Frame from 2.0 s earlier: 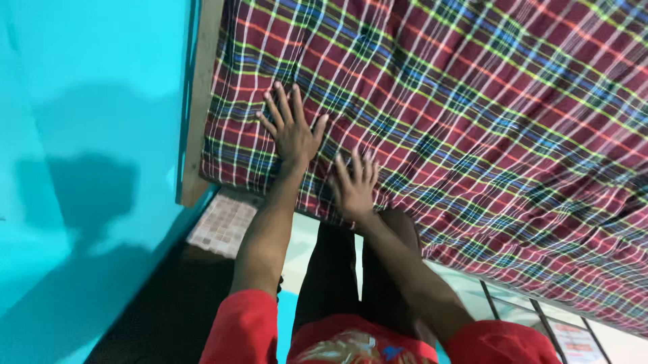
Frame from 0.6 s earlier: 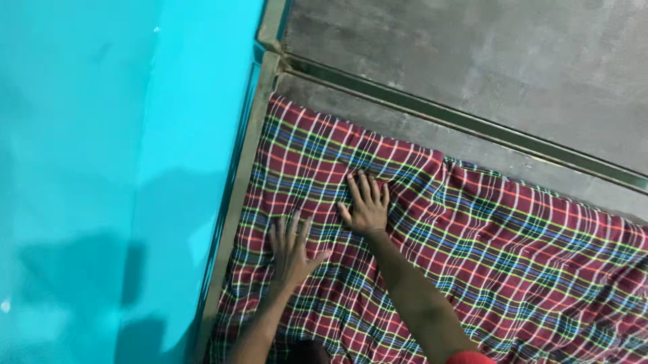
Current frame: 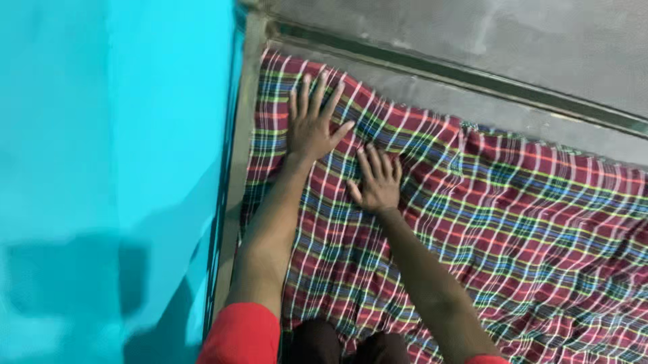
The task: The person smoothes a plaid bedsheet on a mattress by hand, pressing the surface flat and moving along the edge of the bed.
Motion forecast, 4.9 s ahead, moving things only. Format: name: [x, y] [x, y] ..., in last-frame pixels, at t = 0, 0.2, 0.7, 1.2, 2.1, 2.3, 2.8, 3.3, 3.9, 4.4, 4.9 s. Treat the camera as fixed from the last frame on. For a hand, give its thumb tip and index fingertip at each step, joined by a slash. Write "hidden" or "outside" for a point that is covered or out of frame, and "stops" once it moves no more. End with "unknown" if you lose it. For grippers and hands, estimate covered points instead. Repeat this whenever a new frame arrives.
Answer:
maroon plaid bedsheet: [446, 243] [439, 231] [416, 213] [415, 209] [411, 199] [395, 197] [357, 203] [354, 206] [343, 212] [322, 230] [312, 234]
left hand: [352, 122]/[338, 81] [347, 119]/[335, 78] [324, 120]/[295, 81] [346, 137]/[321, 97] [324, 125]/[306, 96] [322, 127]/[304, 97] [318, 130]/[309, 103] [321, 128]/[304, 100] [290, 169]/[273, 142] [271, 182]/[252, 158] [245, 198]/[225, 172]
right hand: [348, 178]/[361, 147] [352, 170]/[365, 140] [331, 114]/[359, 76] [342, 99]/[351, 72] [470, 108]/[480, 106] [419, 113]/[438, 100] [356, 138]/[374, 118] [325, 149]/[338, 126] [333, 141]/[346, 119] [335, 140]/[353, 118] unknown

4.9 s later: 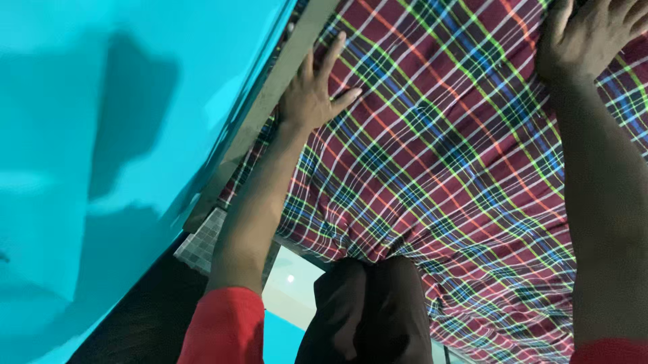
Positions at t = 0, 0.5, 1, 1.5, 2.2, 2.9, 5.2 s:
maroon plaid bedsheet: [456, 167] [462, 167] [487, 166] [485, 147] [411, 156] [396, 169] [458, 162]
left hand: [357, 97]/[339, 49] [362, 96]/[345, 47] [355, 102]/[338, 65] [307, 155]/[282, 123] [233, 184]/[212, 178] [239, 201]/[213, 200] [276, 186]/[255, 164]

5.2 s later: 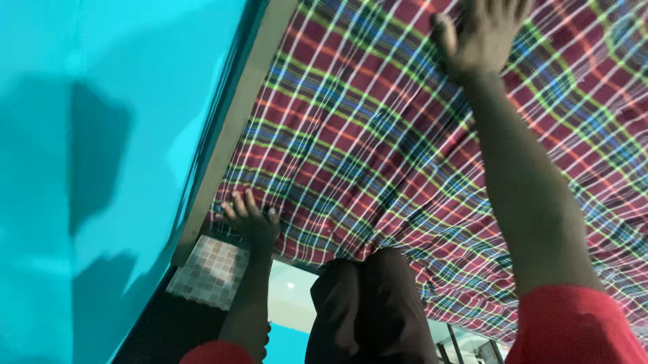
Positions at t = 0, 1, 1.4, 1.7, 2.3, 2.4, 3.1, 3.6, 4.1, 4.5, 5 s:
maroon plaid bedsheet: [435, 152] [549, 115] [529, 114] [512, 111] [506, 113] [510, 110] [537, 118] [546, 110] [524, 113] [515, 104] [517, 106]
left hand: [273, 208]/[250, 191] [495, 123]/[478, 83] [460, 102]/[438, 63] [449, 100]/[436, 63] [446, 96]/[431, 60] [443, 95]/[428, 58] [542, 87]/[551, 43] [542, 89]/[550, 39] [518, 85]/[526, 41] [520, 80]/[535, 39] [515, 78]/[522, 36]
right hand: [434, 17]/outside [427, 6]/outside [454, 51]/[474, 3] [529, 40]/outside [575, 40]/outside [585, 23]/outside [592, 13]/outside [565, 80]/[617, 45] outside [489, 129]/[526, 97] [583, 98]/[617, 87]

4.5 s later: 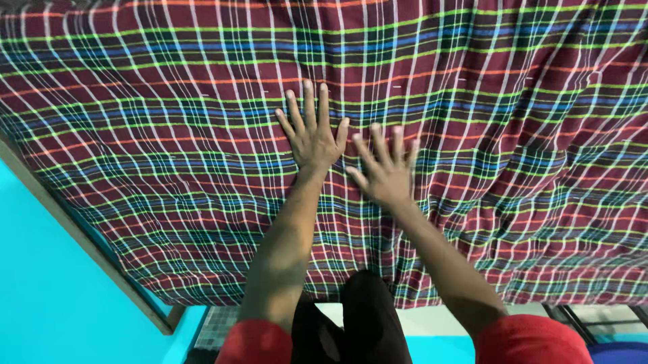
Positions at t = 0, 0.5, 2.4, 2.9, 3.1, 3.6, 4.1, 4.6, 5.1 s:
maroon plaid bedsheet: [349, 142] [362, 136] [415, 150] [444, 149] [437, 155] [469, 151] [460, 162] [432, 178] [416, 181]
left hand: [346, 116]/[322, 87] [345, 114]/[318, 84] [406, 80]/[379, 45] [517, 195]/[509, 164] [517, 199]/[507, 167] [488, 205]/[473, 173] [463, 203]/[441, 172] [454, 203]/[442, 176] [340, 220]/[310, 209]
right hand: [345, 169]/[354, 132] [444, 88]/[483, 54] [437, 113]/[466, 80] unknown

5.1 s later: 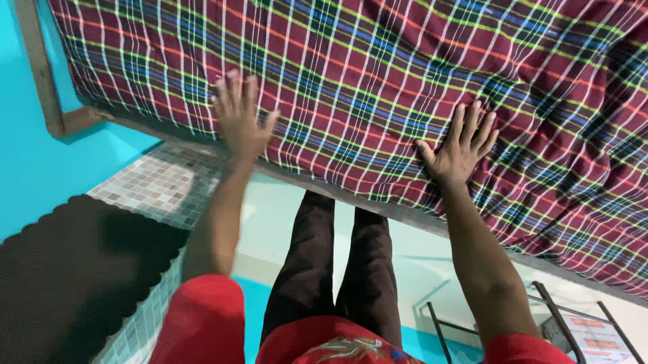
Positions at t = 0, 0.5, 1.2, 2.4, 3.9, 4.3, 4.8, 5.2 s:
maroon plaid bedsheet: [375, 96] [378, 90] [359, 45] [414, 87] [397, 86] [397, 87] [391, 80] [391, 83]
left hand: [279, 110]/[251, 77] [192, 78]/[155, 54] [130, 3]/outside [408, 141]/[406, 104] [435, 212]/[441, 172] [485, 140]/[475, 84] [414, 128]/[405, 81] [383, 129]/[359, 85]
right hand: [417, 138]/[463, 105] [416, 140]/[461, 107] [421, 128]/[465, 97] [402, 117]/[441, 86] [538, 172]/[568, 166] [536, 171]/[567, 165] [537, 170]/[571, 163] [498, 158]/[530, 156]

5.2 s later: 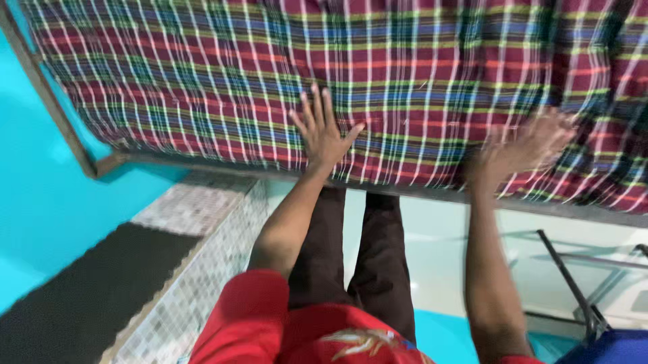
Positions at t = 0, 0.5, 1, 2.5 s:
maroon plaid bedsheet: [354, 81] [358, 70] [315, 54] [391, 10]
left hand: [362, 127]/[322, 92] [359, 134]/[324, 101] [358, 142]/[327, 109] outside
right hand: [494, 128]/[539, 116] [391, 63]/[416, 19] outside outside

